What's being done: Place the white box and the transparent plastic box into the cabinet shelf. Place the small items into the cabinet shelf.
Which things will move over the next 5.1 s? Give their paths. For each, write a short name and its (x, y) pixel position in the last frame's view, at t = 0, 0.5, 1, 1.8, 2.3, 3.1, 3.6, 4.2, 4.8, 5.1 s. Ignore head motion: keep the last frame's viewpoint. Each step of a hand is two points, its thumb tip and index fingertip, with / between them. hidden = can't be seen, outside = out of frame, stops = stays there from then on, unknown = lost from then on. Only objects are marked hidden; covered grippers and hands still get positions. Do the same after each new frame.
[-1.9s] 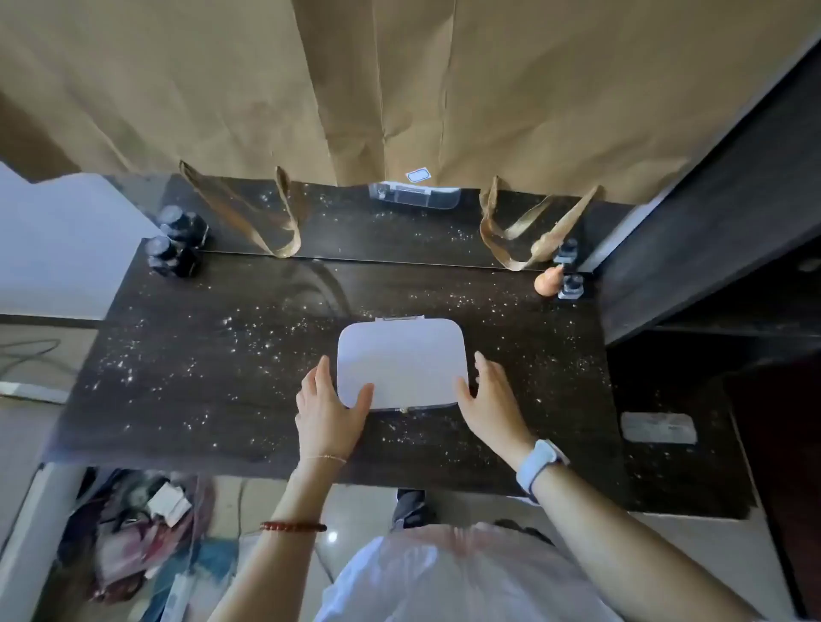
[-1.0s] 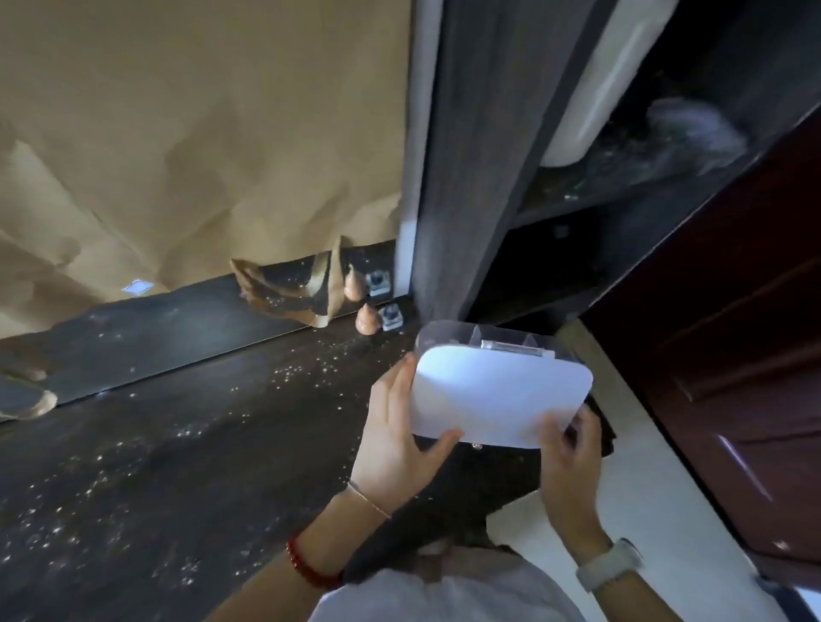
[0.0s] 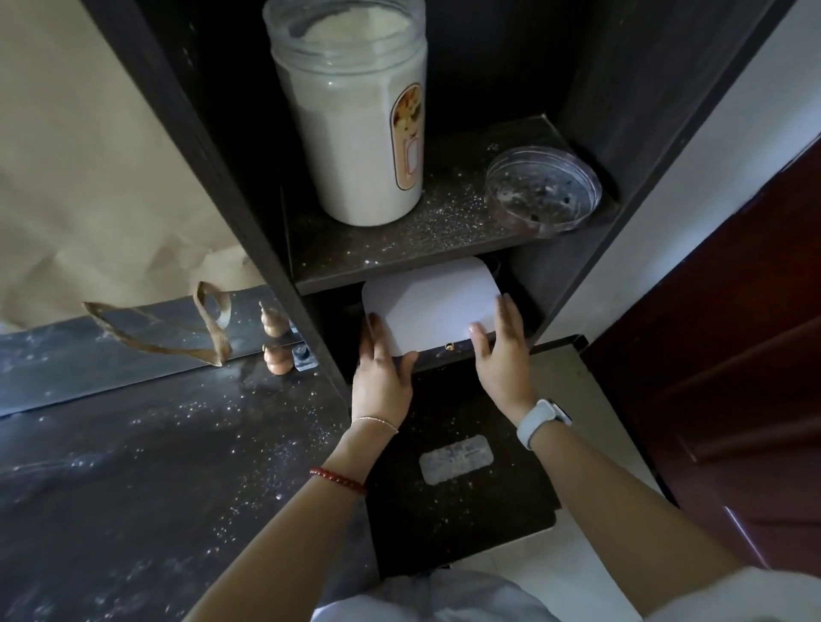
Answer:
small transparent plastic box: (455, 459) (455, 459) (450, 461) (454, 294) (468, 295) stops
small orange gourd ornament: (278, 359) (278, 359) (278, 359) (278, 359) (278, 359) (278, 359) (286, 392) (413, 318) (418, 297) (418, 297)
small clear bottle with black cap: (305, 357) (305, 357) (305, 357) (305, 357) (305, 357) (296, 395) (377, 457) (454, 318) (448, 304) (448, 304)
left hand: (412, 348)/(373, 309) (403, 435)/(379, 381) (395, 434)/(379, 378) (401, 452)/(383, 385) (326, 475)/(332, 444) (268, 392)/(246, 348) (301, 400)/(291, 384) (418, 328)/(402, 308) (388, 437)/(378, 402) (168, 536)/(167, 514)
right hand: (472, 325)/(498, 291) (474, 473)/(466, 439) (475, 469)/(464, 437) (465, 319)/(490, 292) (392, 435)/(382, 412) (287, 404)/(293, 386) (357, 469)/(372, 438) (444, 333)/(457, 304) (438, 416)/(438, 385) (273, 516)/(276, 494)

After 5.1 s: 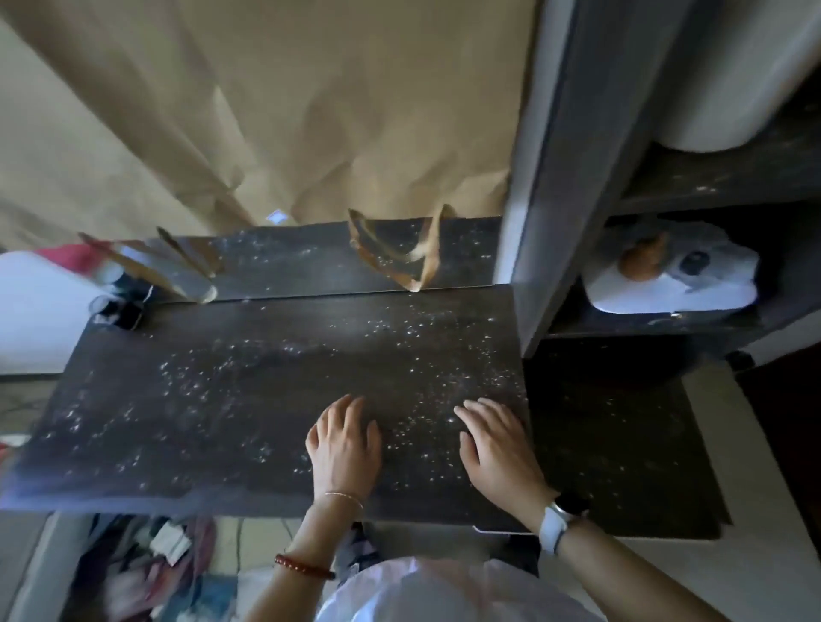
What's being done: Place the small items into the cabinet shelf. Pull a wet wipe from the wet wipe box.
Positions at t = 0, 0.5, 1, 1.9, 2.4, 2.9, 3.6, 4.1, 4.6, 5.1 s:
dark ink bottle: (115, 313) (115, 313) (118, 311) (340, 364) (640, 332) (623, 279) (633, 269) (631, 271) (631, 271) hidden
left hand: (372, 422)/(365, 406) (108, 411)/(97, 392) (132, 310)/(105, 305) (354, 382)/(333, 343) (661, 360)/(631, 302) (652, 297)/(602, 254) (647, 309)/(610, 239) (642, 317)/(615, 252) (695, 418)/(693, 360) outside
right hand: (462, 432)/(457, 415) (194, 380)/(200, 344) (183, 346)/(222, 337) (422, 403)/(430, 385) (727, 351)/(743, 305) (705, 328)/(717, 282) (680, 274)/(697, 229) (690, 250)/(686, 251) (797, 450)/(809, 412) outside

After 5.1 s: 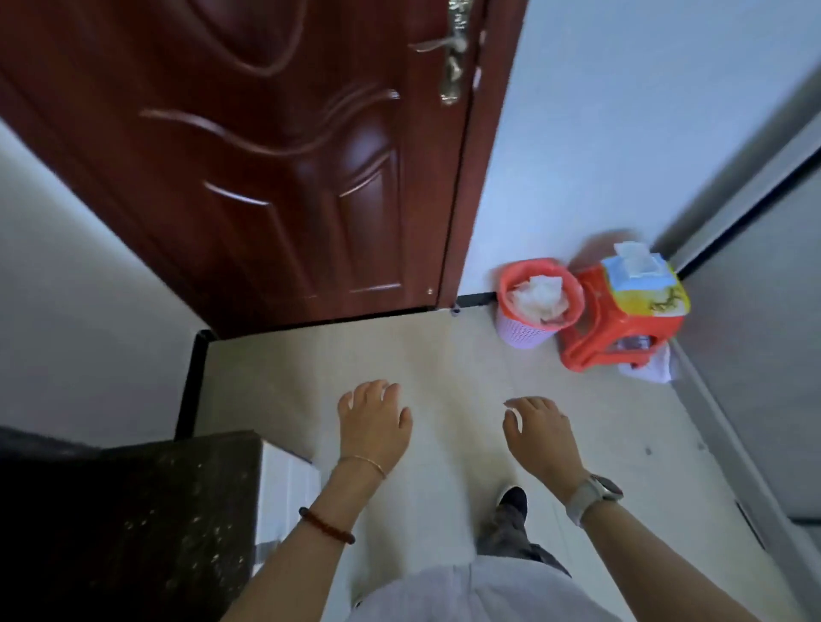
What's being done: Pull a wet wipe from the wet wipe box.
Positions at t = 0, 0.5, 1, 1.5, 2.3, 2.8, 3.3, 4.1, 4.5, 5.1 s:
white wet wipe: hidden hidden hidden hidden hidden hidden (672, 232) (762, 110) (673, 244) (606, 417)
left hand: (405, 403)/(397, 383) (663, 323)/(655, 313) (688, 223)/(677, 225) (648, 247)/(637, 245) (620, 268)/(613, 270) (620, 267)/(614, 271) (640, 258)/(622, 255) (754, 114)/(739, 134) (663, 215)/(694, 223) (602, 442)/(528, 465)
right hand: (508, 411)/(505, 407) (742, 373)/(732, 368) (753, 259)/(744, 261) (682, 260)/(673, 257) (643, 267)/(642, 274) (644, 264)/(643, 269) (685, 222)/(683, 225) (767, 58)/(779, 57) (665, 226)/(644, 237) (577, 367)/(545, 355)

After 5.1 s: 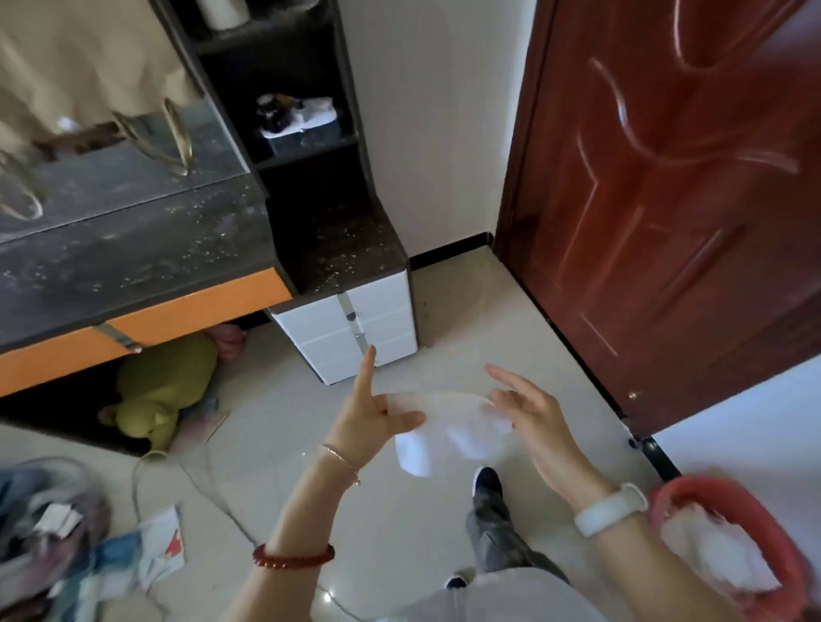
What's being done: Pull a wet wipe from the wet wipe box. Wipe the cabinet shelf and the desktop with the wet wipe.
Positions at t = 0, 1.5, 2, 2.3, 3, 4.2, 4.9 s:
white wet wipe: (446, 430) (380, 243) (372, 238) (369, 235) (362, 221) (336, 228) (357, 202)
left hand: (418, 418)/(381, 347) (334, 278)/(324, 273) (332, 278)/(319, 271) (331, 279)/(319, 271) (331, 278)/(318, 271) (326, 265)/(311, 265) (325, 266)/(309, 265)
right hand: (487, 392)/(486, 359) (377, 252)/(374, 242) (362, 254)/(361, 244) (367, 246)/(356, 241) (350, 234)/(350, 222) (336, 238)/(326, 232) (349, 208)/(353, 197)

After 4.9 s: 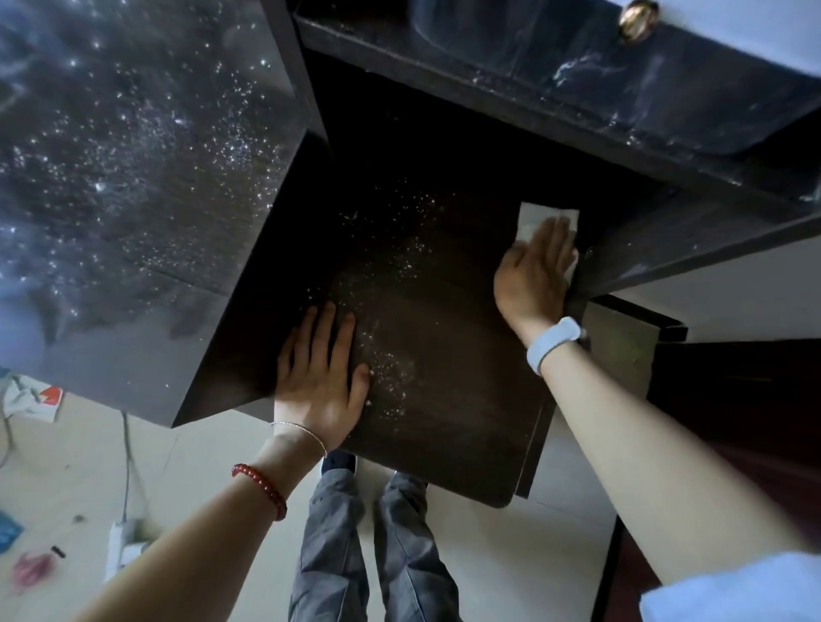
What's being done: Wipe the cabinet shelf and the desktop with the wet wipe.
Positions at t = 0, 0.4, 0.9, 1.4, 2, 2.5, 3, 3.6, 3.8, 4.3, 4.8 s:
white wet wipe: (548, 240) (403, 272) (393, 244) (442, 202) (468, 174) (418, 157) (427, 173) (372, 251) (367, 245) (361, 247) (352, 310)
left hand: (359, 360)/(339, 316) (361, 361)/(340, 315) (360, 362)/(340, 318) (360, 360)/(342, 315) (360, 359)/(342, 314) (360, 359)/(340, 315) (361, 357)/(341, 314) (352, 359)/(340, 318) (347, 369)/(333, 328) (344, 370)/(333, 330) (326, 419)/(316, 373)
right hand: (519, 242)/(552, 214) (391, 295)/(375, 250) (391, 259)/(364, 222) (423, 221)/(420, 178) (423, 185)/(462, 145) (391, 174)/(393, 152) (406, 191)/(413, 143) (368, 284)/(341, 242) (352, 274)/(336, 232) (353, 274)/(346, 227) (364, 332)/(317, 297)

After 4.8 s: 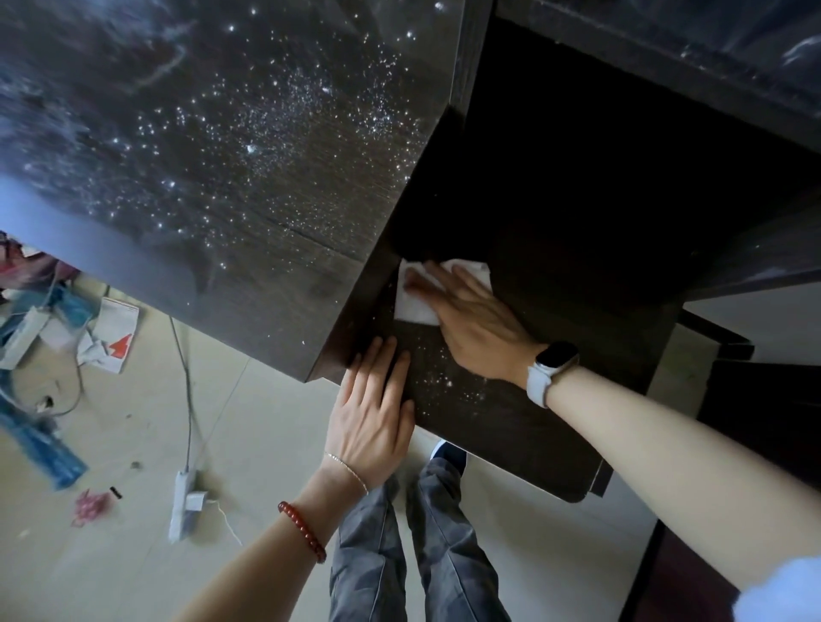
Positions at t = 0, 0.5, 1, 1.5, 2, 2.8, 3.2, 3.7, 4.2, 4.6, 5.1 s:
white wet wipe: (440, 291) (410, 339) (400, 368) (409, 346) (484, 361) (468, 399) (522, 326) (542, 325) (638, 317) (649, 337) (582, 434)
left hand: (408, 394)/(399, 349) (358, 427)/(357, 383) (338, 428)/(332, 387) (345, 432)/(332, 385) (365, 433)/(364, 388) (383, 433)/(373, 392) (424, 426)/(409, 389) (422, 424)/(409, 391) (424, 421)/(406, 387) (429, 416)/(407, 389) (414, 439)/(404, 394)
right hand: (449, 314)/(408, 276) (420, 355)/(376, 317) (407, 383)/(369, 347) (415, 361)/(373, 322) (467, 386)/(450, 344) (442, 429)/(437, 377) (488, 344)/(495, 295) (510, 336)/(519, 287) (614, 336)/(637, 291) (626, 352)/(654, 314) (547, 456)/(567, 412)

